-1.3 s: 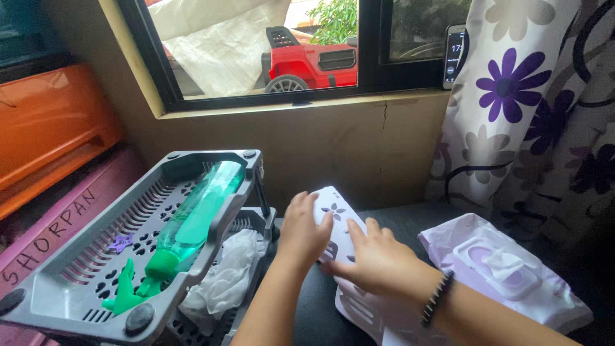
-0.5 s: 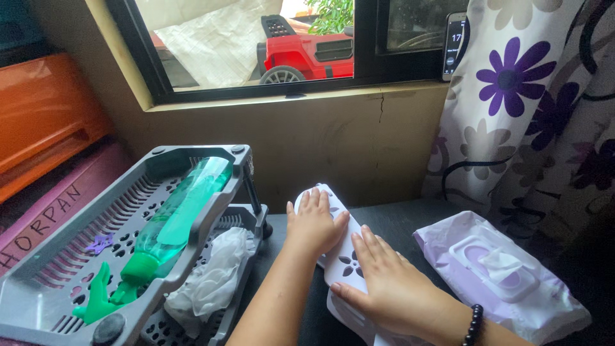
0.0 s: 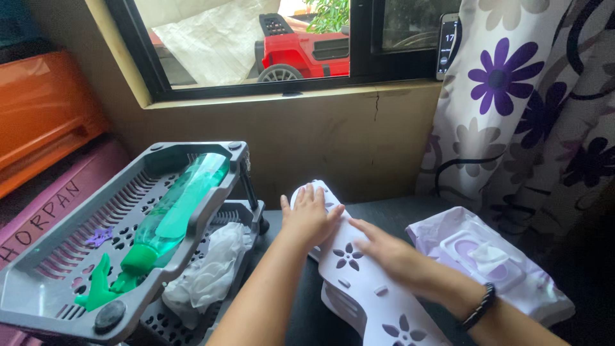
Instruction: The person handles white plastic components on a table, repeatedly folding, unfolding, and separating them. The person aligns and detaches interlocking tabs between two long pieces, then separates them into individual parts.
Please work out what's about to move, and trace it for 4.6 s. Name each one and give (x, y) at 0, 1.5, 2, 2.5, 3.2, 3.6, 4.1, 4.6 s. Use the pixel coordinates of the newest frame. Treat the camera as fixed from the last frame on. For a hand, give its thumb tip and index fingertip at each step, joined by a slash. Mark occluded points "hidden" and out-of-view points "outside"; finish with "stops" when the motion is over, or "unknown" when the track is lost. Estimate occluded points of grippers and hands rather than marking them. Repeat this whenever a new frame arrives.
white plastic organizer with flower cutouts: (357, 274) (354, 275) (362, 236) (346, 223) (335, 241) (361, 253) (352, 263) (343, 269)
left hand: (342, 207)/(319, 187) (342, 286)/(323, 264) (347, 241)/(314, 232) (343, 251)/(320, 243) (311, 242)/(308, 254) (332, 253)/(334, 267) (330, 247)/(325, 269) (299, 232)/(305, 250)
right hand: (359, 248)/(350, 226) (388, 262)/(366, 271) (390, 250)/(371, 207) (369, 231)/(346, 245) (375, 255)/(346, 267) (378, 233)/(371, 216) (361, 242)/(370, 230) (361, 240)/(368, 228)

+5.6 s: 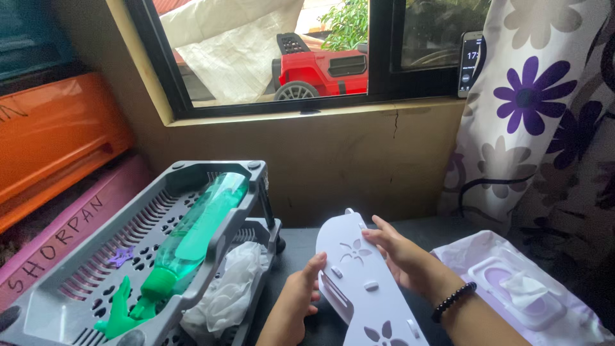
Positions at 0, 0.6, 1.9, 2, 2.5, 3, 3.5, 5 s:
white plastic organizer with flower cutouts: (365, 291) (363, 303) (386, 286) (387, 281) (357, 266) (380, 256) (411, 269) (388, 267)
left hand: (322, 257)/(327, 276) (318, 256)/(303, 234) (341, 275)/(342, 287) (351, 289)/(343, 295) (328, 260)/(337, 268) (370, 290)/(333, 271) (356, 304)/(350, 245) (394, 336)/(357, 259)
right hand: (365, 232)/(381, 223) (349, 226)/(353, 227) (412, 191)/(396, 198) (417, 191)/(401, 198) (379, 265)/(358, 271) (401, 284)/(397, 249) (441, 261)/(403, 272) (420, 344)/(436, 262)

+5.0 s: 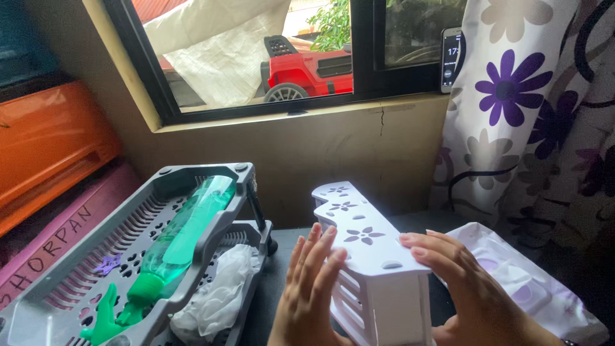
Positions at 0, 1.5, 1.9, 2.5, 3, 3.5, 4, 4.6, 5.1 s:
white plastic organizer with flower cutouts: (370, 258) (366, 253) (372, 252) (364, 253) (352, 256) (351, 264) (364, 273) (363, 280) (365, 279)
left hand: (378, 326)/(338, 252) (371, 313)/(337, 237) (385, 337)/(352, 246) (304, 264)/(281, 230) (314, 253)/(317, 262) (342, 288)/(296, 253) (357, 303)/(327, 268) (337, 300)/(329, 260) (338, 298)/(328, 263)
right hand: (403, 332)/(414, 250) (394, 327)/(406, 248) (401, 325)/(411, 243) (392, 330)/(403, 254) (383, 345)/(390, 277) (418, 281)/(407, 231) (403, 256)/(386, 258) (387, 281)/(383, 257) (387, 278)/(384, 259)

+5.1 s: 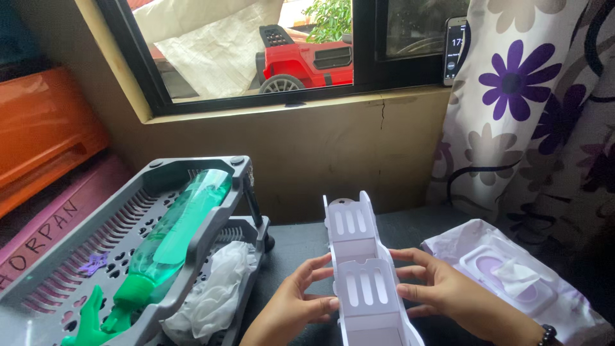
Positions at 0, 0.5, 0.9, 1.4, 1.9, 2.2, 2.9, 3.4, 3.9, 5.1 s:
white plastic organizer with flower cutouts: (365, 279) (362, 273) (353, 229) (344, 198) (342, 195) (342, 217) (345, 265) stops
left hand: (338, 299)/(326, 262) (331, 276)/(334, 276) (321, 260)/(319, 237) (313, 239)/(295, 213) (311, 230)/(295, 207) (313, 241)/(310, 230) (334, 282)/(318, 274) (339, 298)/(320, 267) (337, 298)/(319, 265) (326, 281)/(311, 271)
right hand: (390, 278)/(385, 258) (394, 270)/(383, 267) (396, 253)/(383, 230) (391, 232)/(381, 202) (386, 222)/(382, 198) (383, 240)/(378, 227) (381, 278)/(373, 261) (378, 297)/(377, 258) (377, 294)/(379, 256) (382, 279)/(377, 253)

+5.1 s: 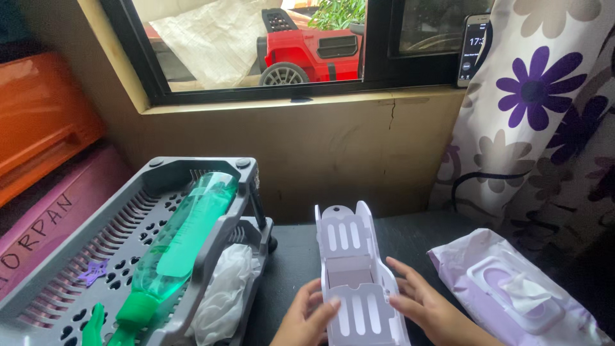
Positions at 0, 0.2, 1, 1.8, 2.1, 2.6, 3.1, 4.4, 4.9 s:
small white slotted panel: hidden hidden hidden outside (384, 343) outside outside outside (305, 311)
left hand: (336, 296)/(318, 281) (331, 254)/(304, 243) (328, 251)/(312, 230) (367, 339)/(320, 274) (379, 344)/(380, 310) (371, 339)/(367, 315) (372, 339)/(372, 311) (357, 329)/(361, 308) (317, 305)/(273, 279)
right hand: (395, 298)/(387, 266) (381, 245)/(388, 232) (366, 252)/(369, 220) (396, 280)/(379, 271) (399, 345)/(388, 281) outside/(386, 281) outside/(386, 285) outside/(385, 293) (427, 312)/(396, 304)

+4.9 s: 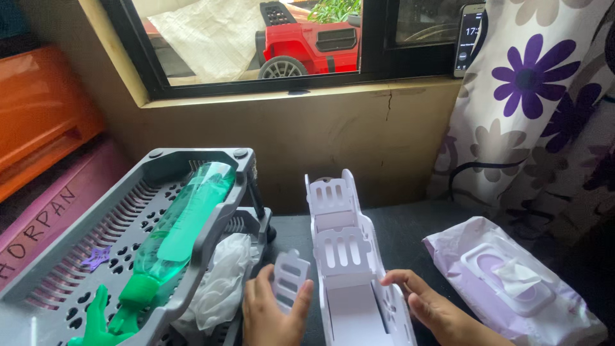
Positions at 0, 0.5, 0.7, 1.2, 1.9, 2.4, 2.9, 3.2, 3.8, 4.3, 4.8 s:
small white slotted panel: (290, 279) (304, 305) (298, 332) stops
left hand: (311, 287)/(269, 264) (317, 305)/(283, 279) (332, 299)/(294, 270) (325, 334)/(317, 287) (307, 271)/(308, 270) (316, 249)/(323, 254) (314, 250)/(322, 253) (304, 294)/(306, 261) (341, 299)/(351, 293) (349, 309)/(350, 293) (349, 313)/(347, 294)
right hand: (416, 292)/(388, 286) (419, 278)/(393, 269) (414, 264)/(398, 258) (402, 256)/(390, 254) (370, 234)/(366, 249) (359, 252)/(358, 259) (366, 245)/(365, 256) (388, 309)/(384, 289) (387, 339)/(372, 319) (386, 309)/(377, 287) (372, 259)/(357, 238)

